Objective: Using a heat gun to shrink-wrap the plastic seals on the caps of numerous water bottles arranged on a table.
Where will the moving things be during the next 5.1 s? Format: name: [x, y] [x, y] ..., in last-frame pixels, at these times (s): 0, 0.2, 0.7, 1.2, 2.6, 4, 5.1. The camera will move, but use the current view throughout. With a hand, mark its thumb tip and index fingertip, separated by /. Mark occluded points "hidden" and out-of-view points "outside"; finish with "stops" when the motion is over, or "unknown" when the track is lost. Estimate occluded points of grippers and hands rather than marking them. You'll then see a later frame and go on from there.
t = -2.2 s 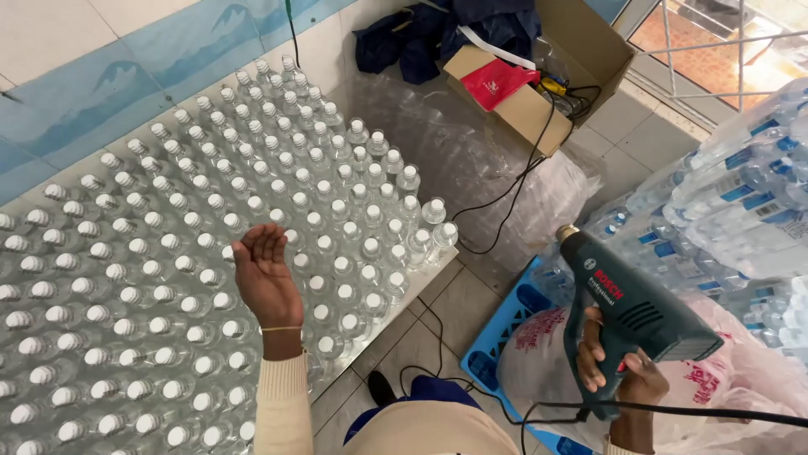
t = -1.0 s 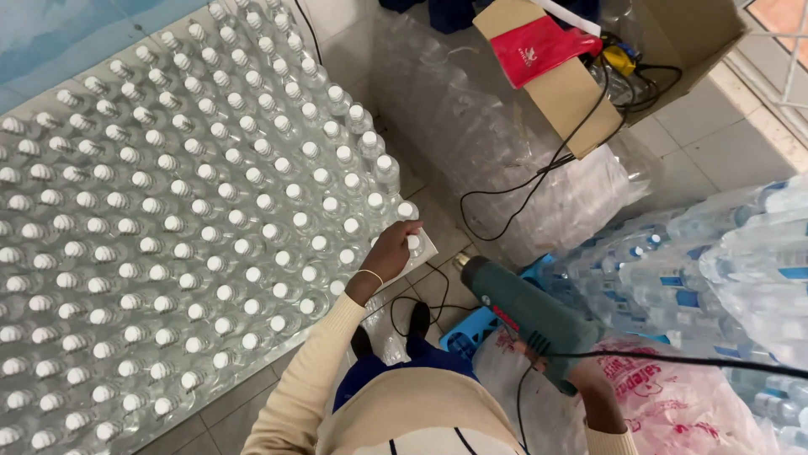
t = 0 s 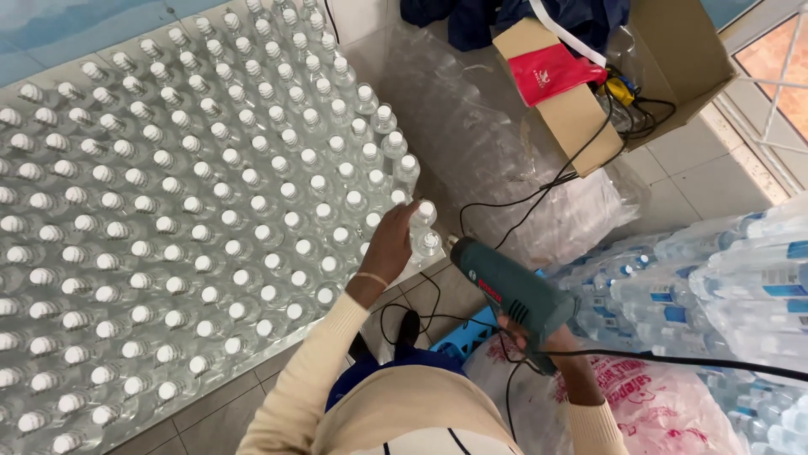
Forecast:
teal Bosch heat gun: [509, 286] [501, 273] [477, 269] [457, 245] [458, 135] [490, 80] [451, 81]
left hand: [404, 231]/[418, 204] [417, 220]/[435, 193] [373, 229]/[389, 200] [372, 223]/[381, 187] [338, 257]/[350, 236] [427, 136]/[400, 125] [382, 95]/[359, 78]
right hand: [495, 306]/[513, 328] [478, 305]/[493, 329] [461, 299]/[468, 315] [448, 277]/[448, 275] [461, 162]/[463, 166] [492, 114]/[514, 116] [454, 0]/outside

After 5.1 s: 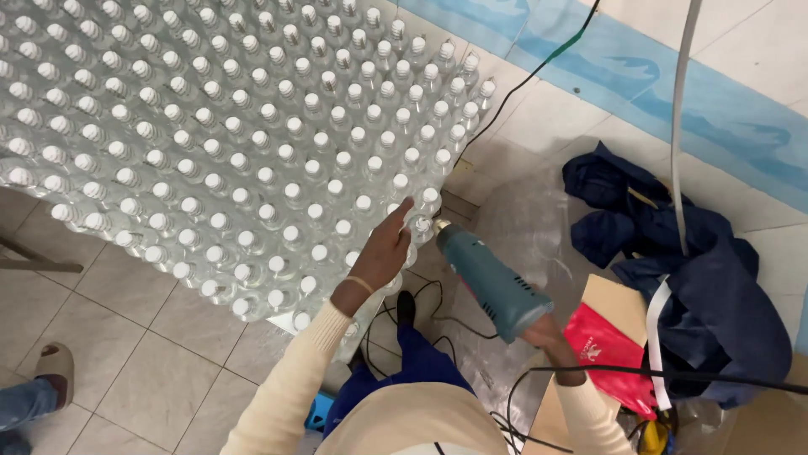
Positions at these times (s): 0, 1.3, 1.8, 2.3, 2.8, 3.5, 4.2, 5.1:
teal Bosch heat gun: [492, 281] [511, 216] [528, 179] [527, 184] [540, 162] [543, 135] [550, 84] [536, 78]
left hand: [406, 234]/[411, 202] [424, 274]/[425, 248] [429, 280]/[431, 257] [440, 216]/[441, 195] [450, 175]/[461, 138] [469, 185]/[469, 166] [344, 261]/[340, 235] [320, 272]/[319, 250]
right hand: [566, 236]/[569, 222] [521, 244]/[512, 236] [511, 207]/[514, 214] [506, 210]/[519, 231] [519, 190]/[530, 205] [526, 165]/[526, 180] [531, 114]/[533, 120] [545, 103]/[557, 111]

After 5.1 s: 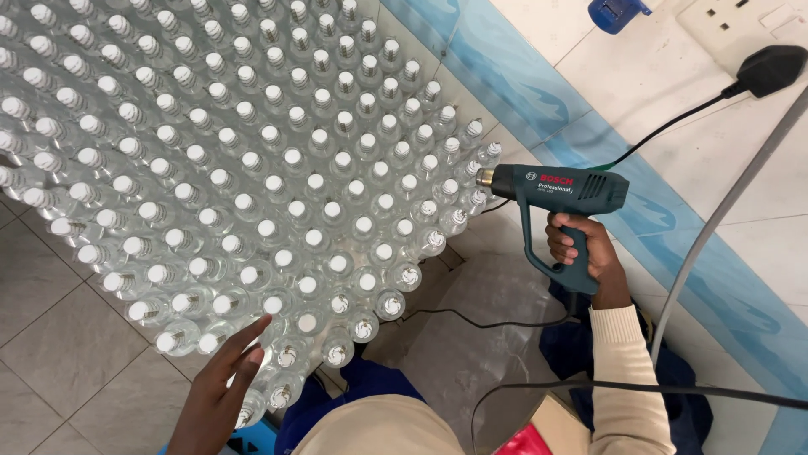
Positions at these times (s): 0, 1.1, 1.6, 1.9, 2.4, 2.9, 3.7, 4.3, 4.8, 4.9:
teal Bosch heat gun: [555, 191] [517, 209] [494, 224] [489, 229] [478, 249] [462, 273] [436, 294] [410, 302] [360, 326] [348, 334]
left hand: [259, 351]/[269, 316] [240, 368]/[249, 334] [236, 375]/[246, 341] [233, 378]/[241, 347] [217, 384]/[221, 356] [220, 389]/[224, 363] [217, 392]/[223, 365] [215, 392]/[220, 367] stops
right hand: [557, 219]/[567, 232] [527, 241]/[531, 250] [506, 257]/[514, 264] [500, 262]/[508, 270] [493, 281]/[481, 288] [480, 301]/[468, 311] [455, 331]/[443, 331] [427, 342]/[410, 333] [379, 365]/[373, 366] [367, 373]/[365, 378]

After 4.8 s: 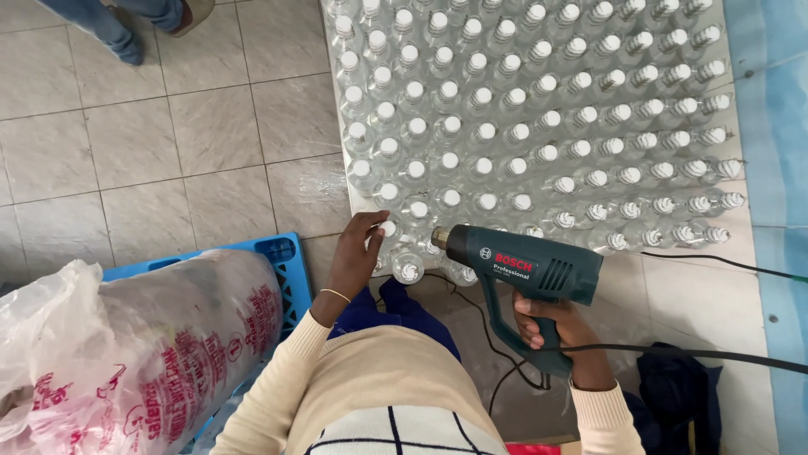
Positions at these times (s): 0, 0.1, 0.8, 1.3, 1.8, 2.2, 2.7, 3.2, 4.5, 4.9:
teal Bosch heat gun: [520, 263] [509, 262] [471, 280] [445, 273] [384, 265] [364, 298] [371, 296] [391, 283] [474, 283] [498, 282]
left hand: [380, 229]/[388, 213] [379, 229]/[387, 213] [340, 202]/[342, 175] [337, 185]/[347, 158] [319, 178]/[322, 149] [286, 197]/[286, 166] [296, 198]/[301, 171] [300, 203]/[305, 179] [297, 209]/[305, 188] [303, 214]/[311, 195]
right hand: [515, 304]/[508, 302] [504, 303]/[500, 306] [450, 319]/[460, 327] [413, 310]/[421, 315] [349, 290]/[350, 309] [347, 354]/[357, 336] [354, 342]/[367, 321] [370, 334]/[395, 307] [462, 325]/[485, 294] [488, 321]/[499, 305]

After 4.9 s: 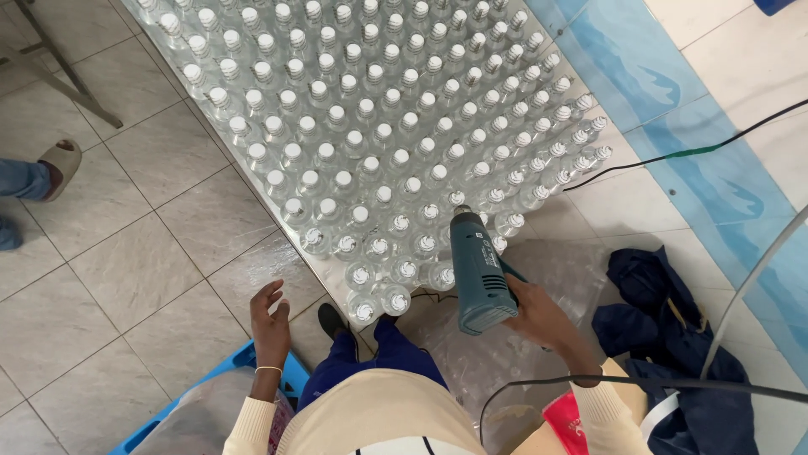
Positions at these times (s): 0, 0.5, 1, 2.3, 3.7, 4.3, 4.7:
teal Bosch heat gun: [477, 270] [506, 238] [524, 216] [571, 177] [611, 147] [673, 112] [655, 109]
left hand: [282, 302]/[280, 281] [296, 302]/[289, 284] [309, 298]/[303, 281] [321, 298]/[317, 280] [327, 294]/[323, 279] [324, 298]/[320, 284] [321, 300]/[315, 287]
right hand: [487, 306]/[488, 288] [523, 277]/[520, 263] [538, 251]/[540, 243] [580, 210]/[572, 190] [614, 186]/[625, 193] [663, 137]/[648, 139] [659, 131]/[643, 132]

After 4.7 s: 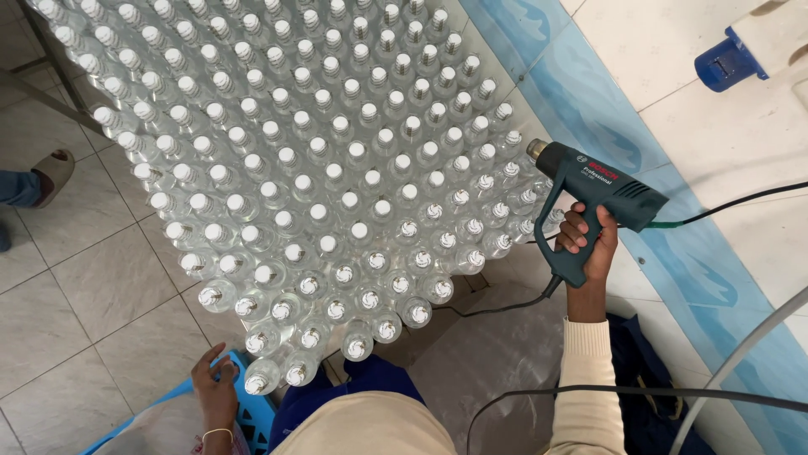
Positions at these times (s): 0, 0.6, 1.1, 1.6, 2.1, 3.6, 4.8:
teal Bosch heat gun: [596, 186] [573, 185] [562, 187] [548, 189] [533, 191] [477, 212] [433, 250]
left hand: [226, 360]/[223, 344] [226, 360]/[227, 343] [229, 365]/[228, 346] [228, 367]/[230, 350] [229, 370]/[229, 350] [223, 378]/[223, 361] [206, 391]/[209, 367]
right hand: [600, 210]/[581, 210] [582, 209]/[562, 211] [573, 212]/[553, 215] [559, 214]/[540, 220] [547, 217]/[529, 225] [498, 241]/[482, 252] [452, 279]/[441, 287]

